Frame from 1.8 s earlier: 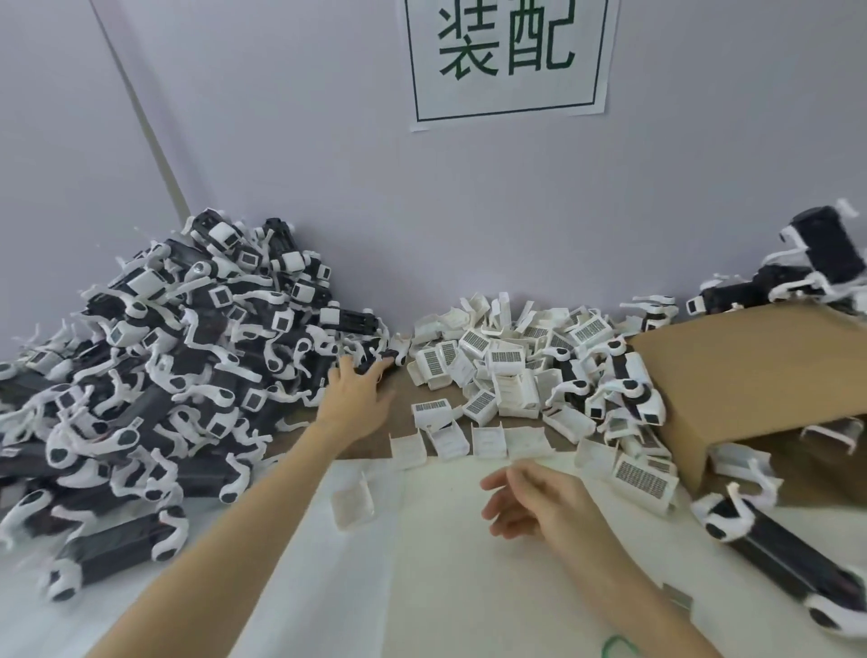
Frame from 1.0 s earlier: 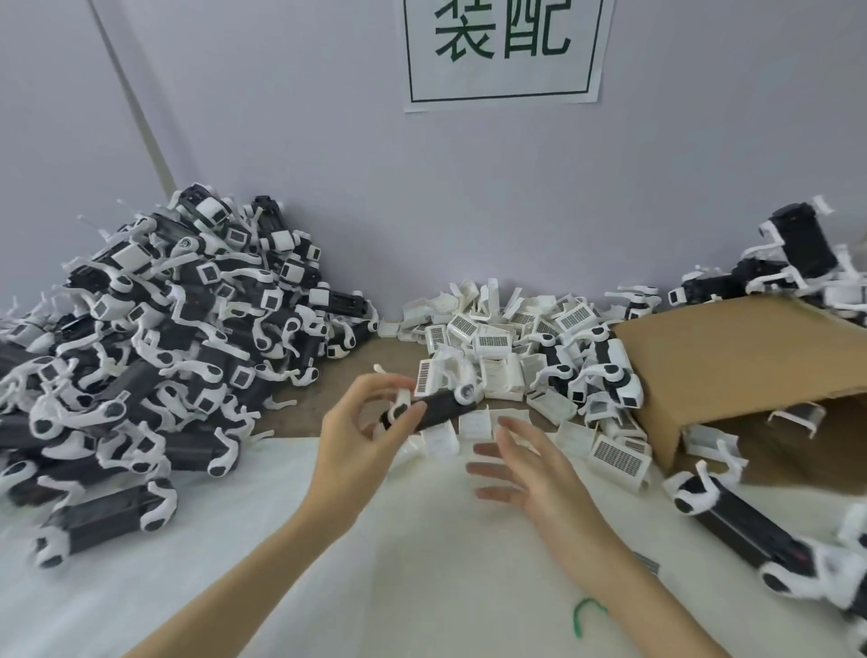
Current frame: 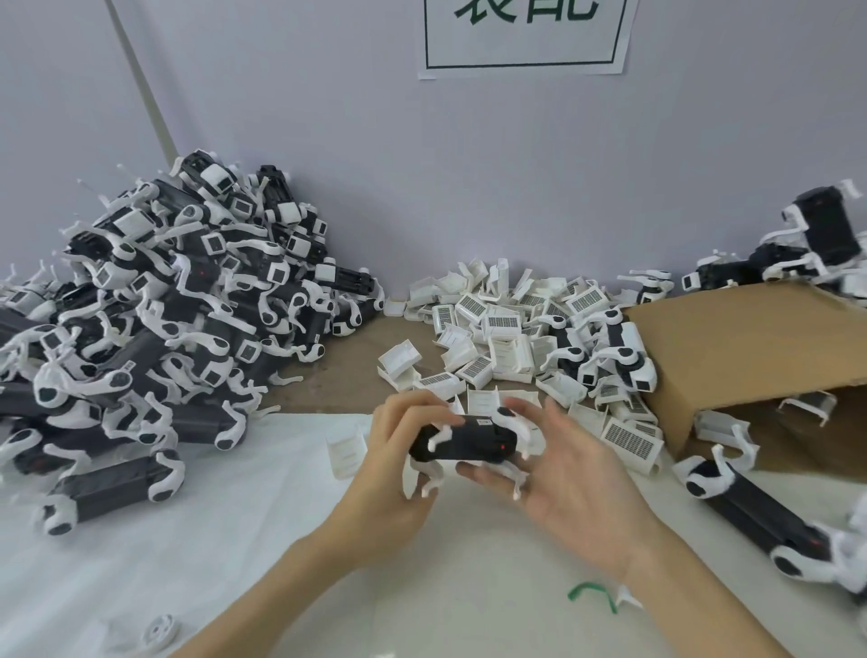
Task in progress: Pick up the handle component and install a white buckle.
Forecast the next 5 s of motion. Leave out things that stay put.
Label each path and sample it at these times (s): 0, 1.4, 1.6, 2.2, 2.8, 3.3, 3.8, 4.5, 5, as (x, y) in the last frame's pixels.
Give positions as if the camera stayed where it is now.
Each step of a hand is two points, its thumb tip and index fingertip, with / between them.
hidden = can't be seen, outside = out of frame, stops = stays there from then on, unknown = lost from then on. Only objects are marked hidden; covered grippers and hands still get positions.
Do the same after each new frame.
black and white handle component: (471, 442) (470, 439) (476, 442) (473, 417) (466, 444) (463, 447) (505, 458) (448, 443) (461, 454)
left hand: (420, 480)/(458, 420) (446, 417)/(473, 397) (447, 409)/(455, 390) (431, 401)/(434, 416) (428, 438)/(427, 429) (441, 431)/(431, 419) (497, 472)/(497, 447) (437, 433)/(412, 435) (435, 405)/(438, 461)
right hand: (529, 400)/(488, 403) (480, 467)/(466, 428) (476, 464)/(477, 422) (486, 452)/(503, 382) (496, 426)/(482, 436) (498, 439)/(481, 416) (535, 405)/(481, 436) (507, 418)/(507, 482) (492, 423)/(494, 484)

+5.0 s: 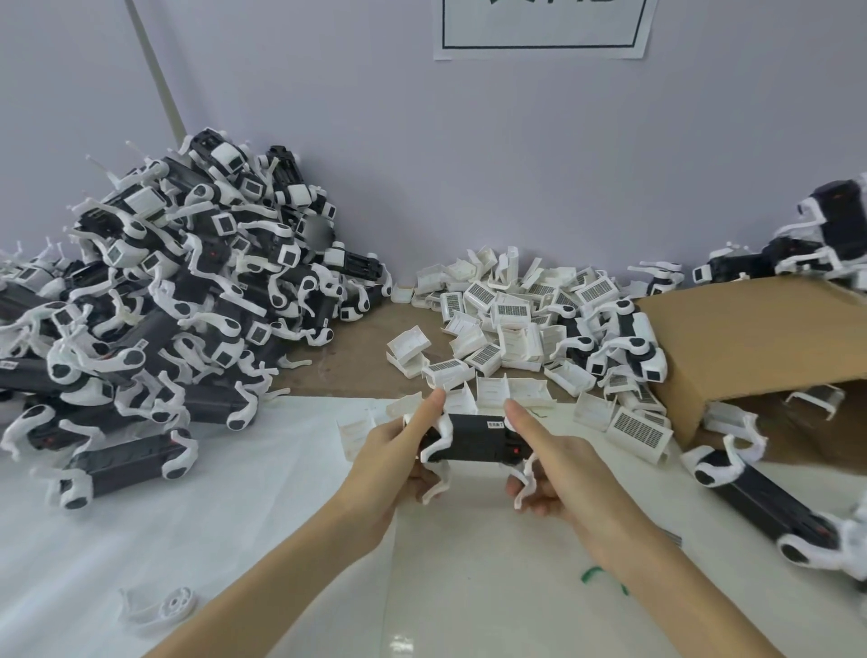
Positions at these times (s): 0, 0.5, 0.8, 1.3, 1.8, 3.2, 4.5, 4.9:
black and white handle component: (474, 438) (412, 452) (439, 414) (465, 421) (427, 436) (467, 465) stops
white buckle with grille: (492, 391) (492, 391) (492, 391) (492, 391) (492, 391) (498, 426) (490, 445) (482, 458)
left hand: (450, 389)/(451, 445) (357, 375)/(391, 432) (364, 348)/(424, 363) (411, 392)/(451, 389) (451, 429)/(430, 399) (448, 427)/(470, 434) (451, 421)/(461, 423) (466, 447)/(460, 407)
right hand: (507, 408)/(504, 469) (437, 497)/(452, 431) (492, 434)/(487, 396) (526, 428)/(515, 404) (547, 414)/(496, 375) (465, 426)/(477, 399) (492, 433)/(489, 396) (498, 442)/(482, 437)

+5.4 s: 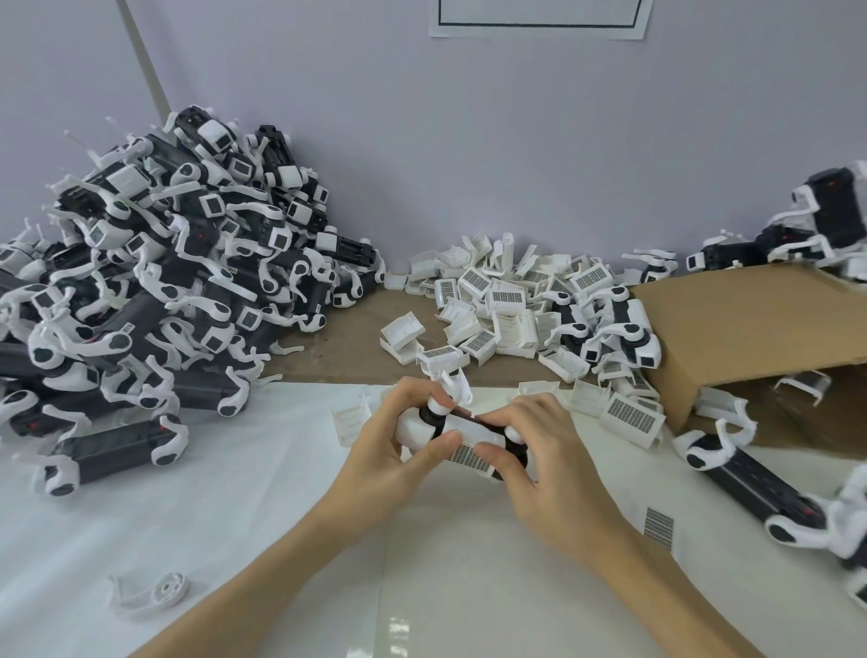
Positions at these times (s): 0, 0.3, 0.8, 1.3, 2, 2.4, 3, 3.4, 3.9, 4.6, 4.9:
black and white handle component: (465, 437) (478, 442) (459, 435) (487, 417) (471, 407) (454, 417) (644, 278) stops
black and white handle component: hidden hidden hidden hidden hidden hidden hidden hidden (303, 307) (473, 404) (476, 393)
white buckle with grille: (470, 442) (482, 439) (458, 426) (469, 412) (484, 394) (462, 410) hidden hidden hidden hidden hidden
left hand: (455, 432)/(447, 406) (478, 455)/(465, 400) (456, 420)/(450, 420) (471, 429)/(468, 386) (394, 364)/(435, 380) (440, 397)/(430, 384) (428, 398)/(451, 427) (398, 324)/(392, 315) (342, 338)/(327, 330) (439, 410)/(441, 420) (462, 402)/(422, 363)
right hand: (479, 439)/(480, 426) (506, 403)/(497, 415) (463, 464)/(465, 411) (481, 447)/(470, 411) (503, 415)/(493, 402) (493, 422)/(474, 402) (592, 320)/(545, 334) (523, 371)/(488, 389) (524, 370)/(489, 390) (500, 388)/(491, 377) (514, 375)/(491, 375)

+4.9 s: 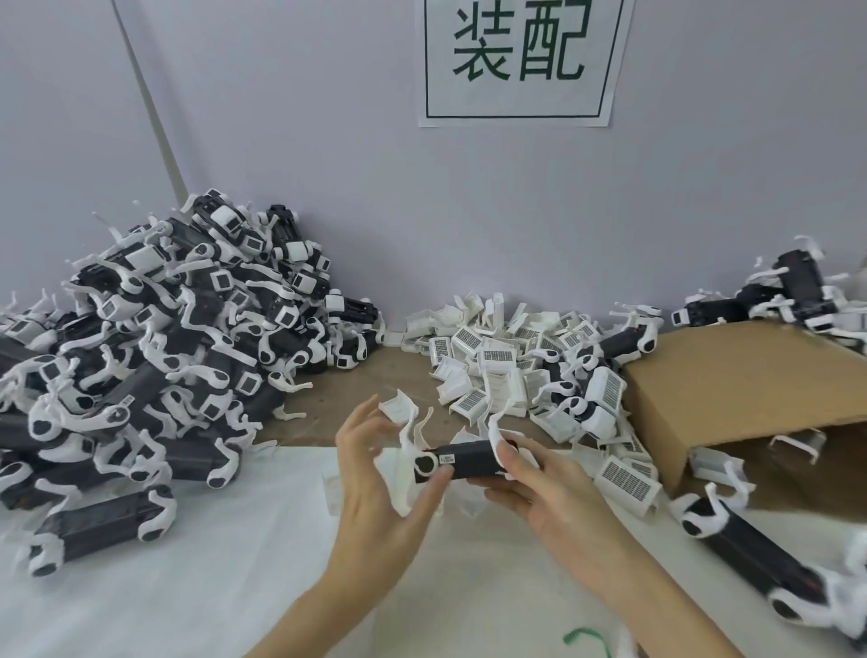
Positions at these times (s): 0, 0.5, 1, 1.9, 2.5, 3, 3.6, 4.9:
black and white handle component: (463, 460) (436, 472) (476, 475) (466, 461) (445, 475) (457, 473) (441, 482) (449, 506)
left hand: (448, 471)/(409, 431) (405, 446)/(420, 472) (444, 530)/(451, 456) (427, 467)/(428, 443) (399, 450)/(448, 459) (445, 488)/(439, 443) (440, 492)/(405, 442) (439, 483)/(431, 485)
right hand: (500, 441)/(479, 439) (468, 467)/(450, 463) (545, 425)/(495, 438) (471, 478)/(492, 432) (447, 501)/(442, 461) (459, 490)/(466, 452) (462, 511)/(467, 444) (499, 492)/(498, 484)

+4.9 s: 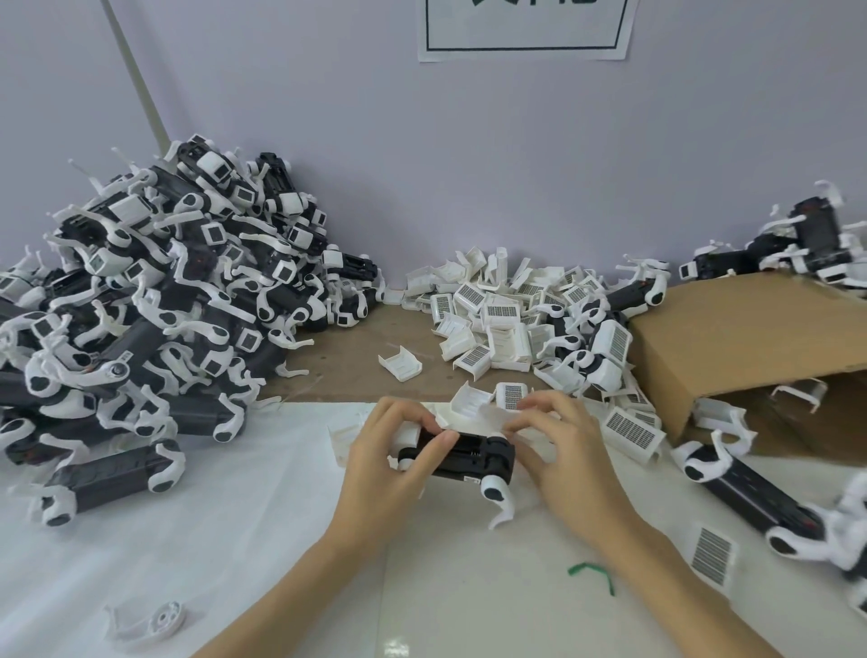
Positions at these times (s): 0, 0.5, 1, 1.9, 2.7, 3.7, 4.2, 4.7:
black and white handle component: (458, 454) (461, 454) (460, 461) (455, 429) (458, 446) (461, 440) (464, 440) (453, 444)
white buckle with grille: (504, 422) (514, 400) (467, 430) (459, 437) (466, 451) (461, 431) (466, 433) (461, 445)
left hand: (447, 433)/(439, 435) (410, 409)/(442, 432) (424, 412)/(443, 430) (447, 436)/(428, 388) (454, 436)/(436, 397) (457, 449)/(451, 416) (463, 453)/(459, 417) (449, 437)/(435, 401)
right hand: (506, 442)/(505, 434) (506, 400)/(513, 372) (463, 447)/(487, 421) (474, 461)/(465, 417) (474, 439)/(465, 424) (461, 459)/(470, 424) (467, 463)/(459, 405) (463, 458)/(462, 418)

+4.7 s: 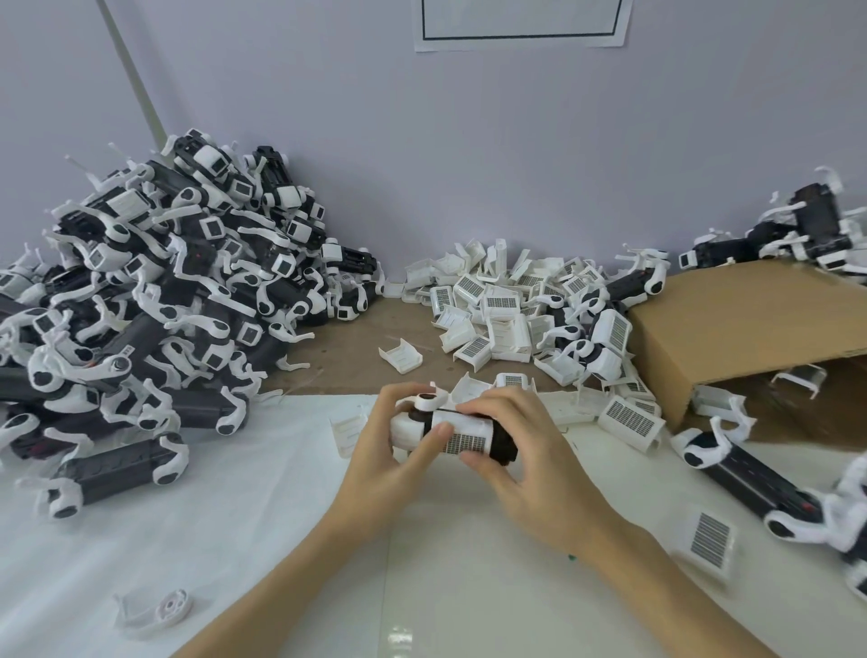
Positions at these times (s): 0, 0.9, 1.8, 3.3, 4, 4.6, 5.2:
black and white handle component: (454, 433) (461, 419) (454, 423) (674, 232) stops
black and white handle component: hidden hidden hidden (328, 311) (492, 375) (480, 405) (476, 403)
white buckle with grille: (462, 434) (479, 412) (461, 413) hidden hidden hidden hidden
left hand: (449, 426)/(435, 391) (492, 446)/(439, 391) (463, 427)/(437, 417) (371, 337)/(359, 324) (473, 397)/(503, 396) (450, 398)/(430, 360) (458, 444)/(441, 373)
right hand: (464, 446)/(462, 407) (461, 459)/(462, 386) (465, 442)/(465, 387) (559, 396)/(536, 399) (555, 386)/(519, 397) (518, 410)/(502, 415) (532, 390)/(507, 390)

